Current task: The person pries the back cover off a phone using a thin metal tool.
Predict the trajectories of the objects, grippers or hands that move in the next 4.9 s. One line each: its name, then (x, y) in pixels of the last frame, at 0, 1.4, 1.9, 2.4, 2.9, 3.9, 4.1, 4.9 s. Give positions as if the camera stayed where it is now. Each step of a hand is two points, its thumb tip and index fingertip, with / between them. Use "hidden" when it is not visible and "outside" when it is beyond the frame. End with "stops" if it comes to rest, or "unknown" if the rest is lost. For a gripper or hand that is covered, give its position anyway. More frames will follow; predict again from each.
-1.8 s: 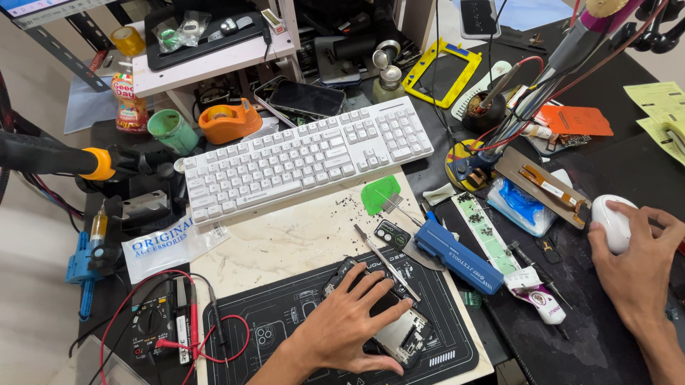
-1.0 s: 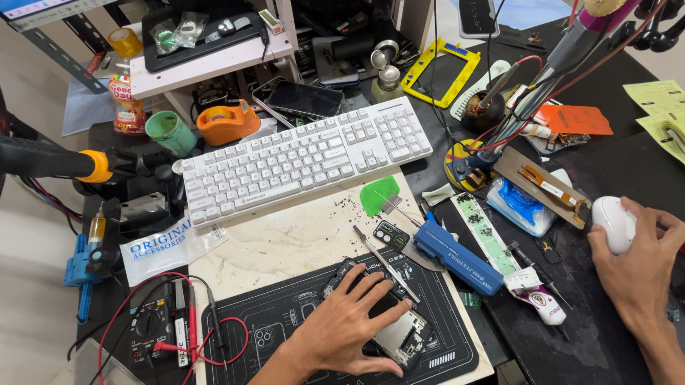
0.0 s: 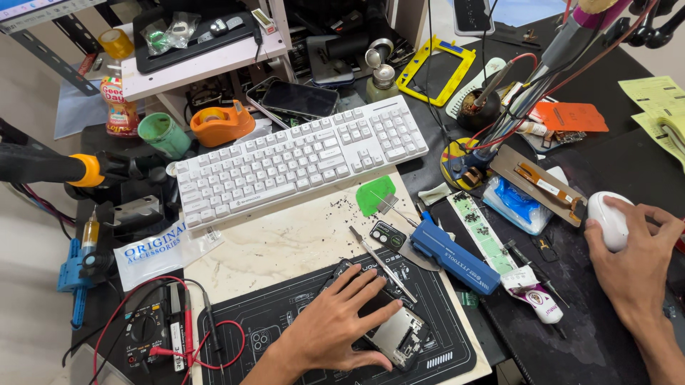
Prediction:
opened black phone frame: (378, 314) (365, 308) (362, 307) (362, 309) (357, 304) (344, 305) (342, 306) (347, 304)
thin silver metal tool: (384, 265) (384, 265) (384, 265) (384, 265) (368, 272) (386, 274) (418, 248) (411, 314)
left hand: (393, 375)/(398, 305) (383, 327)/(404, 305) (354, 343)/(391, 282) (359, 347)/(389, 289) (358, 324)/(374, 291) (333, 319)/(348, 294) stops
right hand: (589, 223)/(611, 209) (588, 223)/(624, 211) (410, 271)/(404, 236) (352, 262)/(345, 262) (369, 251)/(366, 247) (373, 275)/(366, 265) (401, 255)/(388, 250) (375, 300)/(378, 289)

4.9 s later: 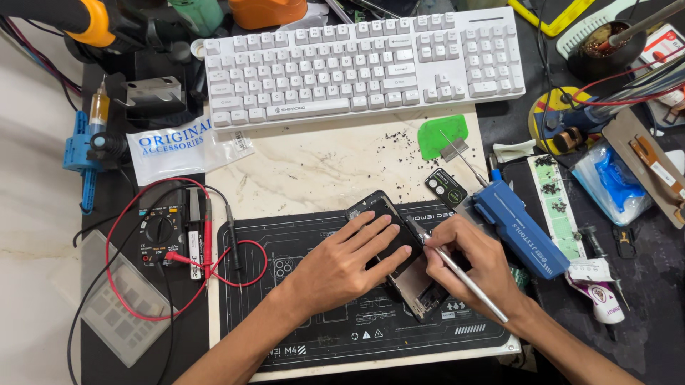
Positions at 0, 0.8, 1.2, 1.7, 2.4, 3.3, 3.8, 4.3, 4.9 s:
opened black phone frame: (398, 255) (398, 255) (399, 256) (399, 257) (409, 276) stops
thin silver metal tool: (462, 276) (456, 281) (454, 280) (453, 272) (454, 262) (448, 278) (443, 268) (455, 269) (446, 271)
left hand: (381, 266)/(406, 247) (385, 265)/(405, 248) (385, 266)/(405, 249) (385, 269)/(405, 250) (399, 288)/(421, 271) (399, 290)/(419, 276) (391, 289)/(412, 269) stops
right hand: (428, 254)/(434, 244) (420, 260)/(429, 248) (419, 258)/(426, 245) (417, 251)/(423, 238) (416, 244)/(418, 235) (411, 257)/(419, 247) (410, 249)/(417, 238) (416, 248)/(423, 240) (409, 252)/(418, 242)

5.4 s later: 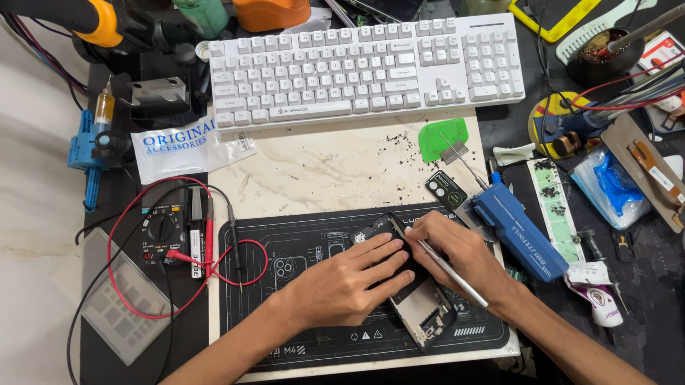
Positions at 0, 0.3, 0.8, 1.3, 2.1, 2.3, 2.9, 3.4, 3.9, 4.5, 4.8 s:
opened black phone frame: (405, 281) (403, 281) (405, 282) (404, 282) (404, 282) (405, 281) (393, 281) (379, 282) stops
thin silver metal tool: (442, 264) (441, 274) (442, 275) (441, 272) (440, 274) (437, 271) (438, 266) (436, 268) (435, 270) (435, 268) (439, 249)
left hand: (382, 288)/(408, 272) (386, 287)/(409, 272) (387, 288)/(410, 273) (386, 289)/(407, 274) (389, 288)/(409, 274) (387, 289)/(406, 275) (375, 285)/(394, 266) (370, 285)/(393, 260) (377, 283)/(398, 261) (371, 284)/(396, 262) (368, 286)/(393, 260)
right hand: (411, 250)/(413, 235) (408, 257)/(417, 247) (409, 254)/(419, 247) (410, 250)/(420, 243) (407, 253)/(419, 247) (406, 253)/(417, 245) (405, 251)/(411, 237) (406, 252)/(413, 239) (406, 252)/(413, 241) (406, 251)/(412, 238) (411, 236)/(414, 225)

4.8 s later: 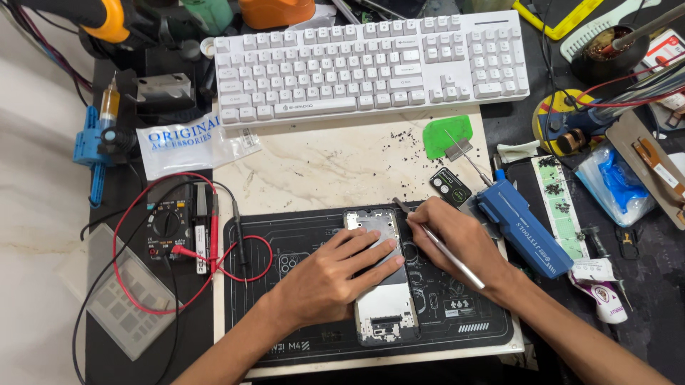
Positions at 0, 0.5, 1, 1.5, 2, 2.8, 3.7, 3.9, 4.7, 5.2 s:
opened black phone frame: (381, 278) (387, 276) (379, 232) (373, 241) (375, 240) (373, 238) (364, 242) (379, 233) (392, 232) (385, 251)
thin silver metal tool: (441, 246) (452, 240) (504, 212) (466, 231) (450, 247) (451, 243) (470, 226) (493, 209) (499, 223) (476, 268)
left hand: (370, 283)/(395, 258) (377, 278)/(406, 263) (411, 251)/(390, 171) (407, 267)/(383, 191) (405, 268)/(391, 196) (403, 264)/(397, 203) (405, 269)/(369, 185) (412, 267)/(387, 183) (413, 257)/(421, 184) (417, 260)/(394, 200)
right hand: (413, 234)/(416, 223) (414, 223)/(407, 200) (452, 191)/(441, 199) (427, 206)/(432, 209) (425, 212)/(433, 207) (428, 207)/(434, 204) (428, 210)/(420, 211) (440, 201)/(419, 194) (459, 195)/(433, 196) (444, 244)/(450, 229)

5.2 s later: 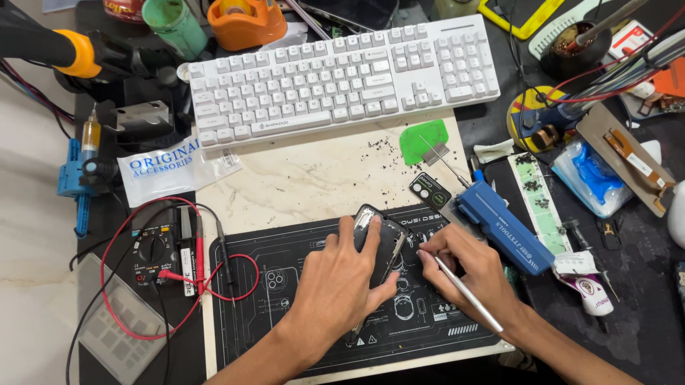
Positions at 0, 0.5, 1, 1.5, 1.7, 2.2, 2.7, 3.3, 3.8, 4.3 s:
thin silver metal tool: (456, 283) (450, 294) (449, 296) (454, 288) (455, 295) (452, 297) (451, 297) (449, 292) stops
right hand: (423, 260)/(428, 245) (419, 268)/(427, 255) stops

